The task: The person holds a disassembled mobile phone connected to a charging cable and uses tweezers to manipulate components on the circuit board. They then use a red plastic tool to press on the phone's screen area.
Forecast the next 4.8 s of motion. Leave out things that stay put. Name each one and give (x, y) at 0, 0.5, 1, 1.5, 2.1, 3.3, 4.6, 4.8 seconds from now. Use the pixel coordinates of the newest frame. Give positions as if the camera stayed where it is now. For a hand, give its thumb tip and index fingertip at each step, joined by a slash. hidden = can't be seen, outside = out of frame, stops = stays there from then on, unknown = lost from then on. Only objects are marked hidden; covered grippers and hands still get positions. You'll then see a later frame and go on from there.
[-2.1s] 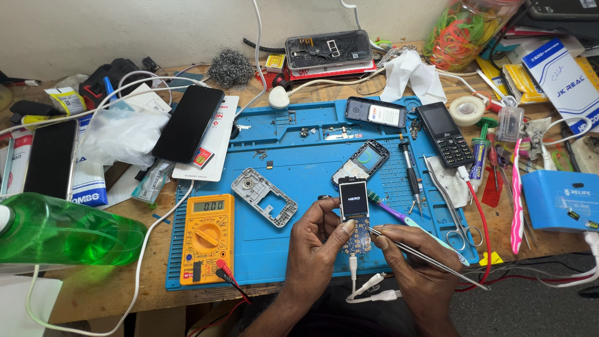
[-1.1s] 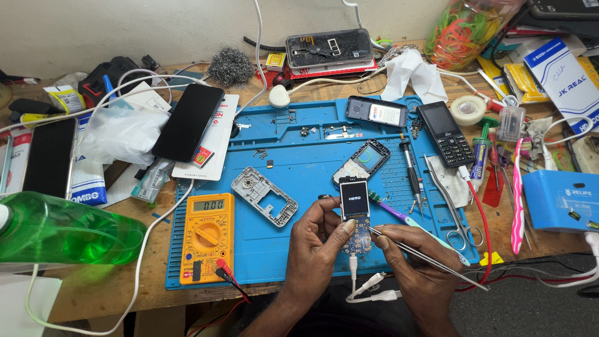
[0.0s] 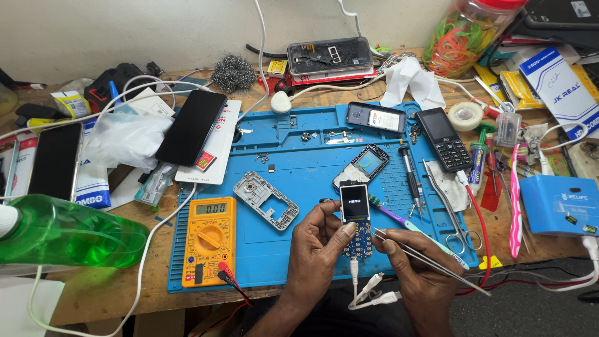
long metal tweezers: (431, 263) (430, 263) (428, 262) (427, 262) (430, 254) (437, 230) (434, 217) (432, 217)
right hand: (388, 243)/(389, 231) (385, 244)/(387, 230) (383, 243)/(385, 231) (382, 242)/(385, 230) (385, 239)/(385, 228) (401, 236)/(395, 221) (402, 226)/(395, 219) (398, 225)/(391, 219)

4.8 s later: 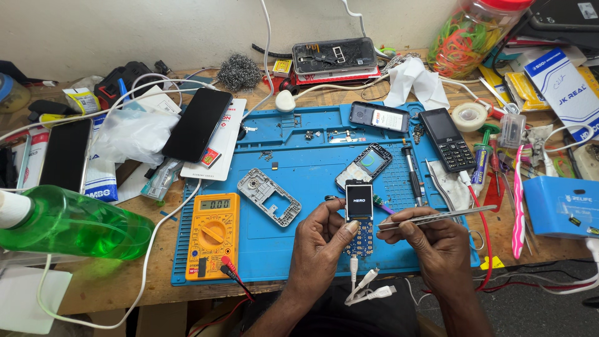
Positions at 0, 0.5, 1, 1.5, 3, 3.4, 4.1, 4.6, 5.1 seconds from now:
long metal tweezers: (436, 217) (429, 212) (429, 211) stops
right hand: (402, 224)/(394, 219) (397, 224)/(390, 219) (396, 225)/(389, 221) (395, 222)/(387, 222) (391, 224)/(385, 226) (391, 225)/(387, 228) (388, 224)/(384, 222) stops

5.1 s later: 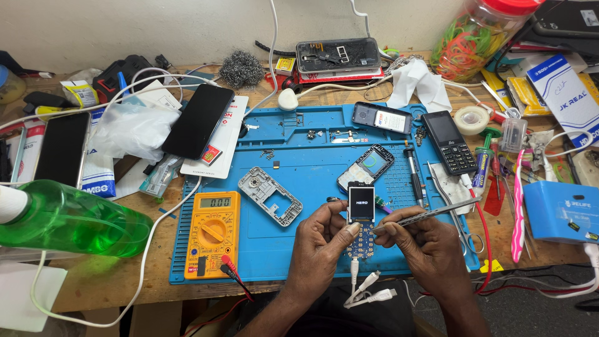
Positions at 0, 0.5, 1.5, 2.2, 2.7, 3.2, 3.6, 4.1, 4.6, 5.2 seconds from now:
long metal tweezers: (426, 214) (427, 216) (428, 221) (420, 209) (405, 199) (400, 199) stops
right hand: (390, 228)/(386, 223) (388, 229)/(386, 222) (388, 229)/(386, 223) (385, 228)/(384, 218) (381, 226)/(377, 215) (379, 227)/(374, 215) (381, 227)/(375, 216) (381, 228)/(375, 216) (378, 229)/(372, 217) (374, 230)/(372, 217)

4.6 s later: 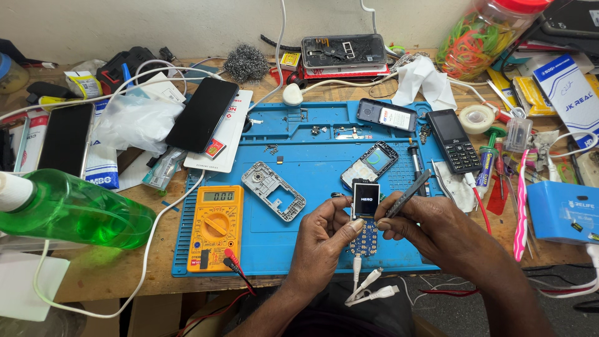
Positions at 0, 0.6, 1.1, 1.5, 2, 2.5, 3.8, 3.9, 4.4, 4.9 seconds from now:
long metal tweezers: (404, 198) (406, 198) (407, 197) (429, 205) (456, 261) (453, 267) (424, 282) stops
right hand: (384, 225)/(377, 213) (380, 227)/(377, 214) (385, 226)/(379, 213) (396, 225)/(390, 211) (409, 247)/(412, 234) (406, 246)/(413, 237) (387, 253)/(395, 241) stops

